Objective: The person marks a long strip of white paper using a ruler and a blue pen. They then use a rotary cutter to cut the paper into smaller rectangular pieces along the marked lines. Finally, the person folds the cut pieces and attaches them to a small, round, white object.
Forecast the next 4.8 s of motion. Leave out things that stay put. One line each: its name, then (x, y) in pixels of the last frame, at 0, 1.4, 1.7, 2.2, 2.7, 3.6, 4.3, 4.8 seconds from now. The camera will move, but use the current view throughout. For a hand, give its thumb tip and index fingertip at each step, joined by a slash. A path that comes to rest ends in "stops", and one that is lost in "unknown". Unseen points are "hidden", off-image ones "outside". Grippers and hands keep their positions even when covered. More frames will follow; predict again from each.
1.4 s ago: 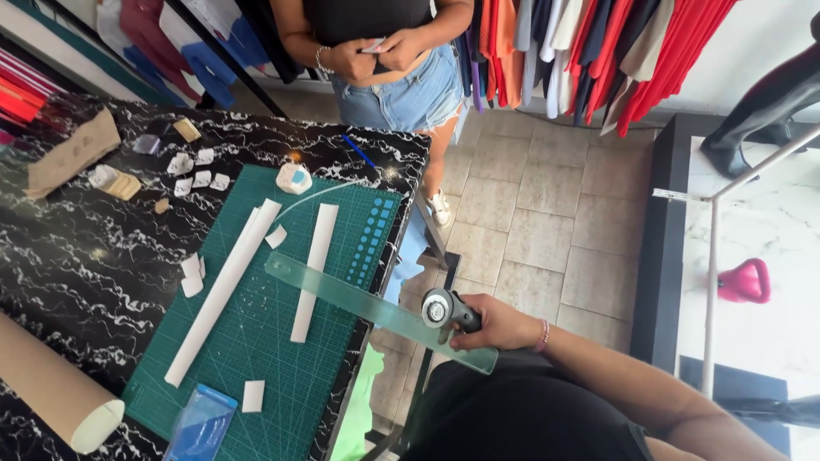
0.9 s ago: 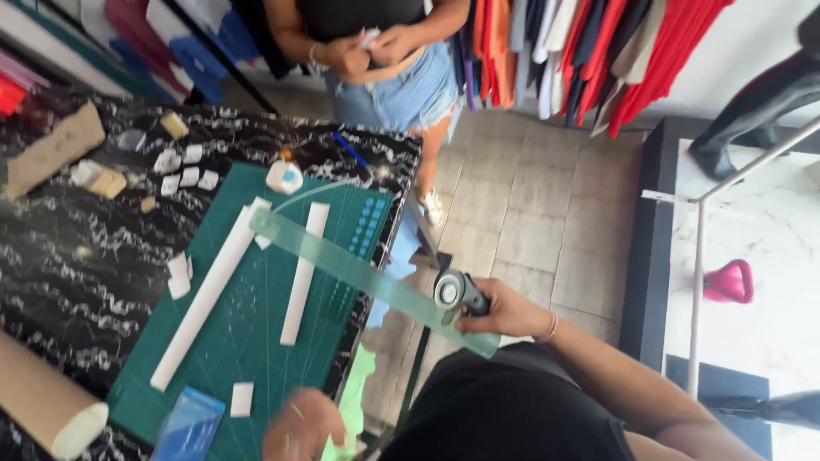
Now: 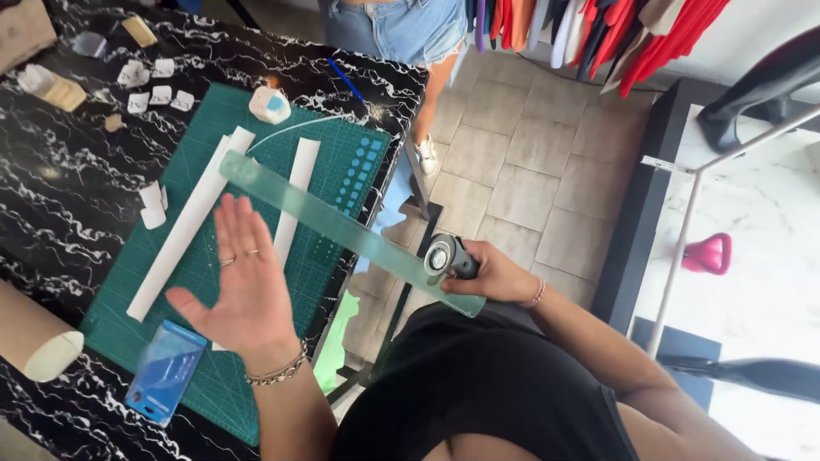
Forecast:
translucent green ruler: (351, 236) (373, 248) (364, 267) (341, 276) (345, 280) (328, 277) (332, 265) (317, 257)
black rotary cutter: (451, 257) (462, 278) (433, 284) (414, 291) stops
left hand: (163, 295)/(216, 213) (220, 340)/(255, 287) (246, 331)/(247, 295) (257, 313)/(237, 286) (263, 314)/(240, 285) (251, 329)/(241, 292) (240, 321)/(226, 295) (269, 301)/(232, 277)
right hand: (440, 291)/(443, 278) (463, 291)/(475, 281) (443, 299)/(451, 286) (422, 308)/(432, 292) (421, 307)/(424, 289) (423, 306)/(431, 298) (423, 299)/(430, 290) (419, 300)/(420, 291)

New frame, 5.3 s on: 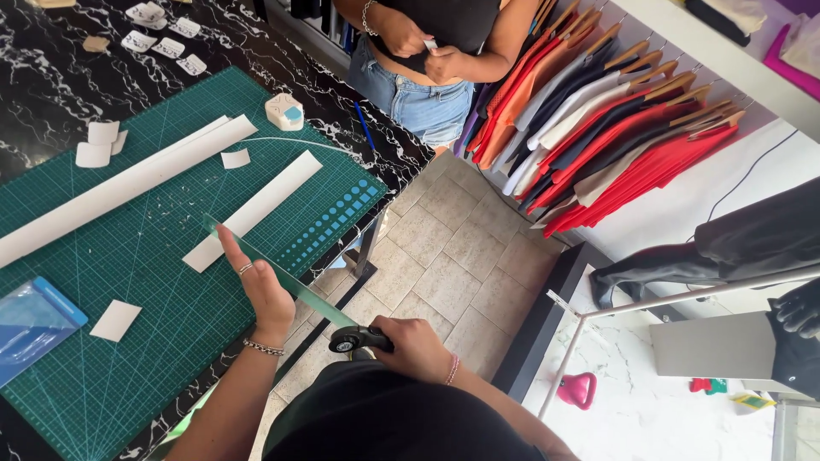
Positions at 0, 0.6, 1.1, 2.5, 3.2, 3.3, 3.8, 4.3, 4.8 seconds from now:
translucent green ruler: (297, 289) (292, 289) (292, 273) (300, 275) (351, 292) (371, 294) (376, 302) (397, 301) (384, 300)
black rotary cutter: (360, 339) (359, 340) (361, 336) (374, 336) (422, 343) (431, 343) (446, 344) (455, 334) (454, 336)
left hand: (257, 263)/(224, 228) (192, 259)/(217, 275) (156, 345)/(201, 327) (189, 323)/(179, 303) (252, 279)/(245, 267) stops
right hand: (374, 343)/(378, 337) (370, 345)/(376, 338) (367, 341)/(375, 338) (378, 343)/(382, 336) (426, 351)/(438, 352) (439, 349)/(450, 352) (452, 355)/(462, 355) (459, 351)/(472, 346) (456, 352)/(470, 348)

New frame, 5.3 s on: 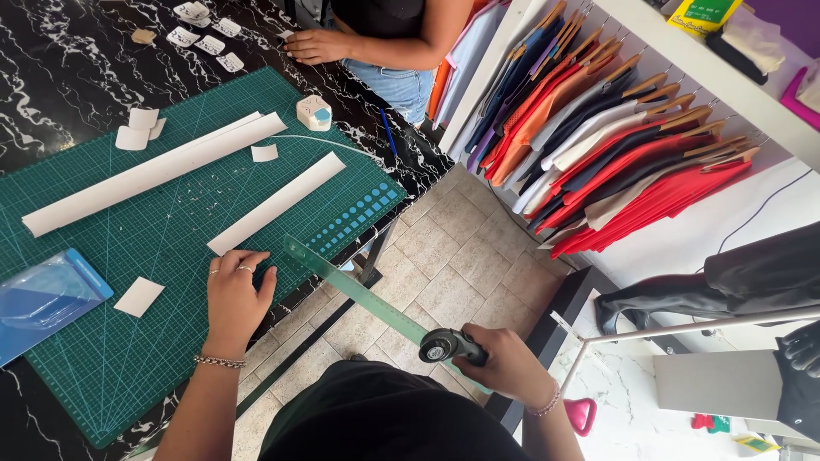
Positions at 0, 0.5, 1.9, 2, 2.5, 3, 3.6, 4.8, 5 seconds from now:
translucent green ruler: (384, 311) (410, 298) (415, 292) (412, 285) (291, 255) (269, 269) (265, 270) stops
black rotary cutter: (452, 347) (469, 336) (467, 334) (469, 332) (373, 294) (355, 288) (277, 232) (270, 239) (268, 238)
left hand: (273, 267)/(266, 253) (272, 268)/(265, 253) (270, 267)/(266, 253) (269, 266)/(264, 251) (250, 251)/(212, 234) (265, 251)/(221, 222) stops
right hand: (454, 360)/(468, 358) (468, 354)/(482, 351) (467, 351)/(483, 348) (467, 348)/(480, 341) (350, 319)/(365, 310) (342, 307)/(340, 298) (281, 251)/(292, 243) (276, 257)/(289, 248) (276, 257)/(291, 251)

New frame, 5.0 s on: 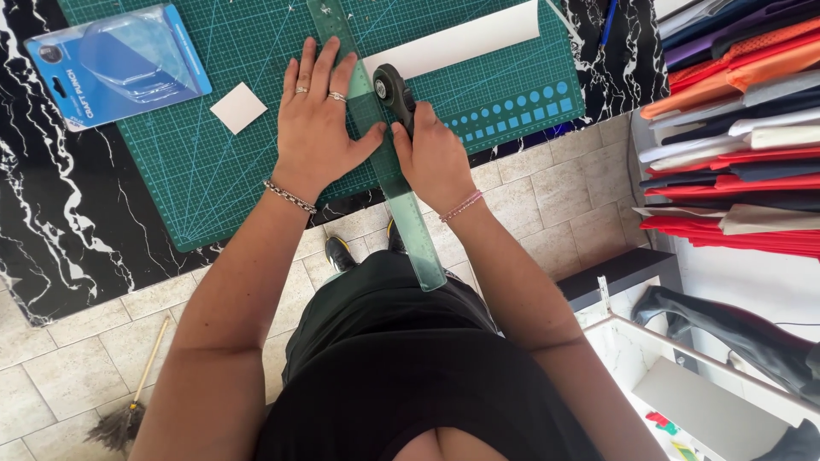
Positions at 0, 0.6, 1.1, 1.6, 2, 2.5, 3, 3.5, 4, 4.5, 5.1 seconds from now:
translucent green ruler: (375, 137) (373, 137) (371, 136) (371, 134) (371, 134) (372, 143) (422, 139) stops
black rotary cutter: (396, 97) (397, 97) (394, 96) (393, 93) (382, 62) (440, 161) (482, 192) (452, 84) (434, 81) (429, 76) (411, 30)
left hand: (384, 119)/(354, 56) (383, 120)/(353, 56) (385, 118)/(350, 54) (383, 118)/(349, 54) (382, 116)/(350, 53) (381, 125)/(348, 58) (427, 114)/(392, 49) (428, 115)/(394, 48) (425, 113)/(392, 46) (424, 111)/(392, 45) (421, 117)/(389, 51)
right hand: (395, 128)/(414, 127) (397, 130)/(414, 127) (395, 129)/(412, 130) (395, 123)/(411, 125) (392, 92)/(404, 91) (418, 192)/(446, 182) (458, 223)/(466, 202) (454, 107)/(465, 111) (432, 103)/(450, 114) (427, 100)/(448, 109) (409, 57)/(431, 62)

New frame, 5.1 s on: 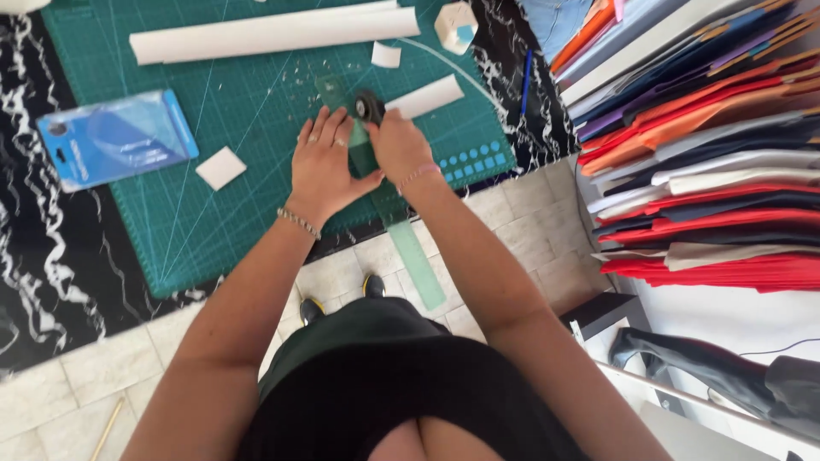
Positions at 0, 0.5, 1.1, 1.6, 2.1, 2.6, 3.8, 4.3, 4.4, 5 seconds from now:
translucent green ruler: (379, 190) (377, 199) (418, 181) (413, 178) (412, 174) (412, 177) (413, 178) (444, 167) stops
black rotary cutter: (370, 109) (420, 199) (469, 203) (428, 127) (416, 132) (414, 133) (462, 206) (486, 190) (485, 189) (448, 118)
left hand: (381, 174)/(352, 123) (380, 182)/(343, 132) (420, 157)/(386, 112) (416, 155)/(386, 108) (418, 153)/(383, 107) (415, 154)/(382, 107) (419, 153)/(385, 111) (446, 144)/(415, 101) stops
right hand: (370, 129)/(388, 132) (404, 227)/(422, 219) (453, 228)/(463, 221) (431, 148)/(439, 150) (419, 149)/(432, 154) (415, 152)/(430, 158) (444, 234)/(455, 222) (474, 216)/(484, 209) (475, 216)/(483, 209) (449, 138)/(463, 141)

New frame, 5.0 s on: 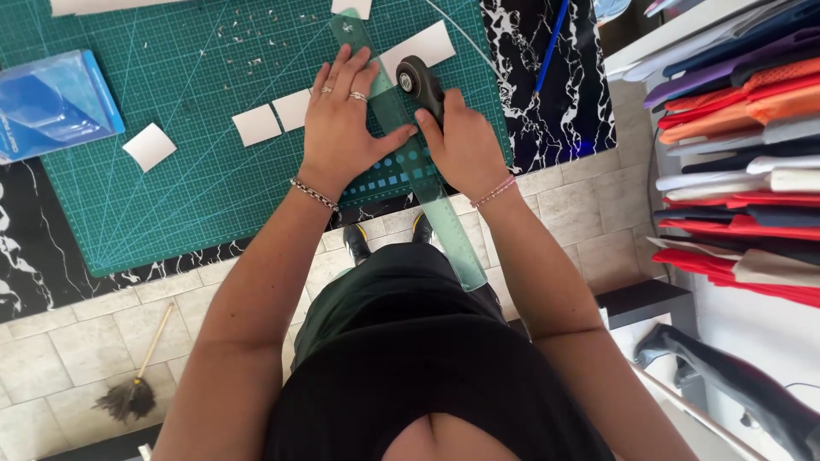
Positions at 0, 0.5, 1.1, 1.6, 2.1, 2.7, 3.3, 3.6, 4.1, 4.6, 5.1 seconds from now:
translucent green ruler: (407, 149) (405, 145) (403, 148) (401, 148) (399, 147) (398, 147) (398, 147) (398, 147) (400, 150) (399, 160) (456, 143)
black rotary cutter: (422, 87) (413, 88) (384, 37) (431, 124) (411, 80) (410, 81) (408, 79) (402, 67) (400, 66) (439, 152) (479, 156)
left hand: (413, 124)/(376, 63) (414, 123)/(373, 67) (411, 126)/(369, 68) (409, 128)/(368, 72) (404, 128)/(367, 70) (404, 131)/(366, 71) (402, 127)/(366, 68) (402, 128)/(365, 68) (403, 125)/(366, 69) (396, 119)/(362, 82) (384, 92)/(356, 69)
right hand: (420, 116)/(441, 119) (414, 116)/(437, 116) (401, 64)/(410, 62) (428, 146)/(446, 149) (411, 100)/(434, 105) (412, 99)/(436, 110) (408, 102)/(432, 104) (406, 95)/(429, 93) (404, 91)/(425, 90) (406, 200)/(456, 171) (467, 194)/(502, 173)

